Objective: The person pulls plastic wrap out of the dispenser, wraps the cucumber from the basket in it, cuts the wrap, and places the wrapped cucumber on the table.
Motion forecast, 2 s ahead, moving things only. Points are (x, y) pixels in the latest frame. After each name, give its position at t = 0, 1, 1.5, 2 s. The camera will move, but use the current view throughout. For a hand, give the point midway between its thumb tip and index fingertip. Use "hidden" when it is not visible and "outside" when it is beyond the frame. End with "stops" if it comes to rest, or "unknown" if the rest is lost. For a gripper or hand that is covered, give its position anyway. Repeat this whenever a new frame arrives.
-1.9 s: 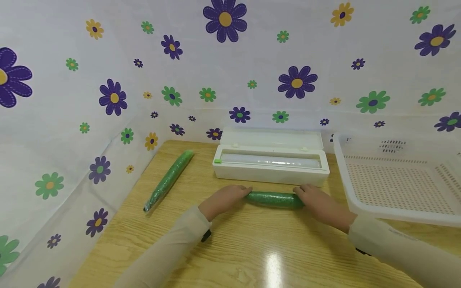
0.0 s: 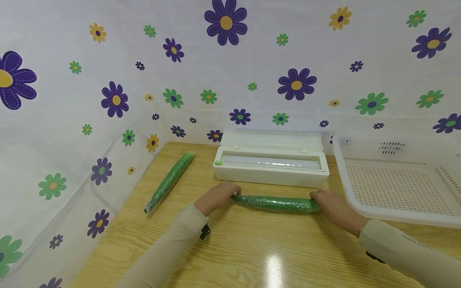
plastic-wrapped green cucumber: (277, 203) (276, 207) (272, 207) (234, 201)
left hand: (229, 197) (241, 202) (260, 204) (224, 197)
right hand: (303, 197) (298, 200) (289, 199) (253, 194)

